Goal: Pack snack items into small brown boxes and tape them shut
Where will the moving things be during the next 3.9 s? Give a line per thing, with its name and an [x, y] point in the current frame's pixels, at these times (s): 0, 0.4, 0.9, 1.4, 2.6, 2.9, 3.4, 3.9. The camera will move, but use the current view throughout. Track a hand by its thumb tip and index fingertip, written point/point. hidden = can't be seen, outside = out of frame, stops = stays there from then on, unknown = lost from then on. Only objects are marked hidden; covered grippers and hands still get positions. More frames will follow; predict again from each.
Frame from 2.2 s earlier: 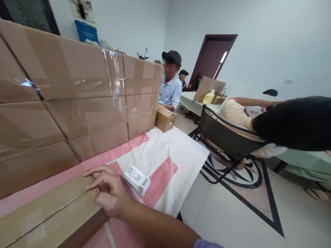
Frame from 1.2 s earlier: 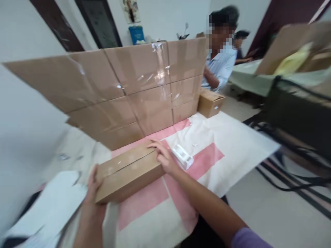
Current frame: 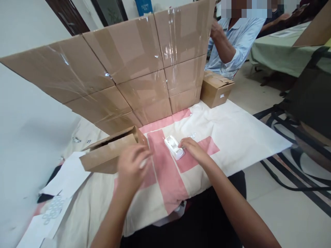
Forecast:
left hand: [151, 157]/[151, 151] [180, 159]/[170, 131] [180, 158]/[171, 131] [180, 156]/[169, 131] [181, 159]/[170, 132] stops
right hand: [181, 143]/[179, 148] [181, 138]/[178, 147] [175, 143]/[177, 147] [181, 154]/[187, 161] [183, 157]/[188, 166] [182, 158]/[188, 167] [182, 157]/[184, 164] [184, 160]/[187, 167]

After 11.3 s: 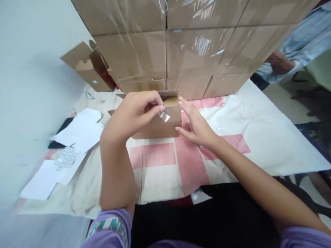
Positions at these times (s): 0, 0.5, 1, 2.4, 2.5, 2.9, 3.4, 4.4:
small brown cardboard box: [158, 118] [155, 132] [170, 167] [172, 158] [172, 159] [172, 159] [171, 158] [170, 164]
strip of clear tape: [164, 116] [114, 125] [154, 136] hidden hidden hidden hidden hidden
left hand: [162, 108]/[162, 112] [101, 116]/[110, 114] [146, 137]/[151, 135] [156, 139]/[160, 144] [156, 139]/[160, 144] [156, 140]/[159, 146] [156, 140]/[160, 143] [166, 145]/[173, 135]
right hand: [176, 130]/[178, 102] [186, 127]/[188, 103] [202, 157]/[216, 125] [200, 151]/[196, 138] stops

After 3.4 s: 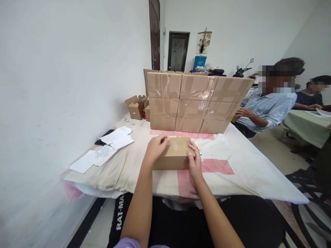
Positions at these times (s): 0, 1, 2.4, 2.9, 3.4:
left hand: [168, 138]/[169, 142] [173, 136]/[176, 136] [171, 134]/[170, 134] [153, 154]/[152, 153] [153, 153]/[153, 154]
right hand: [189, 152]/[189, 146] [189, 152]/[189, 146] [188, 161]/[197, 140] unknown

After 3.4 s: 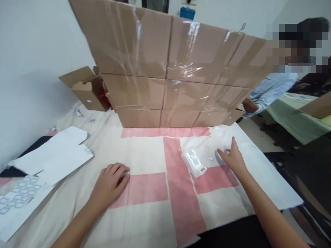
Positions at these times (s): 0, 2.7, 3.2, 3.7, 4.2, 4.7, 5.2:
small brown cardboard box: [87, 89] hidden hidden hidden outside [72, 181] [168, 216]
yellow snack box: hidden [188, 132] [141, 165] [143, 166] [146, 166] [145, 163] hidden
right hand: [217, 149]/[233, 137] [208, 127]/[208, 110] [129, 183]/[136, 159] outside/[27, 226] [121, 171]/[135, 149] [151, 158]/[165, 139] unknown

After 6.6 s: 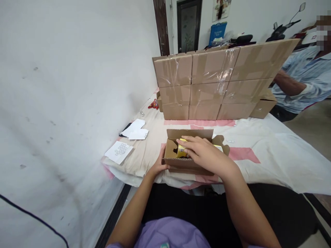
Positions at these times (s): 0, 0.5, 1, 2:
yellow snack box: [188, 148] [187, 152] [187, 151] [188, 157]
left hand: [171, 166]/[169, 143] [171, 166]/[168, 144] [159, 153]/[166, 139] [157, 152]/[161, 151]
right hand: [188, 148]/[176, 142] [186, 151]/[189, 162] [182, 150]/[184, 159] [196, 156]/[192, 143]

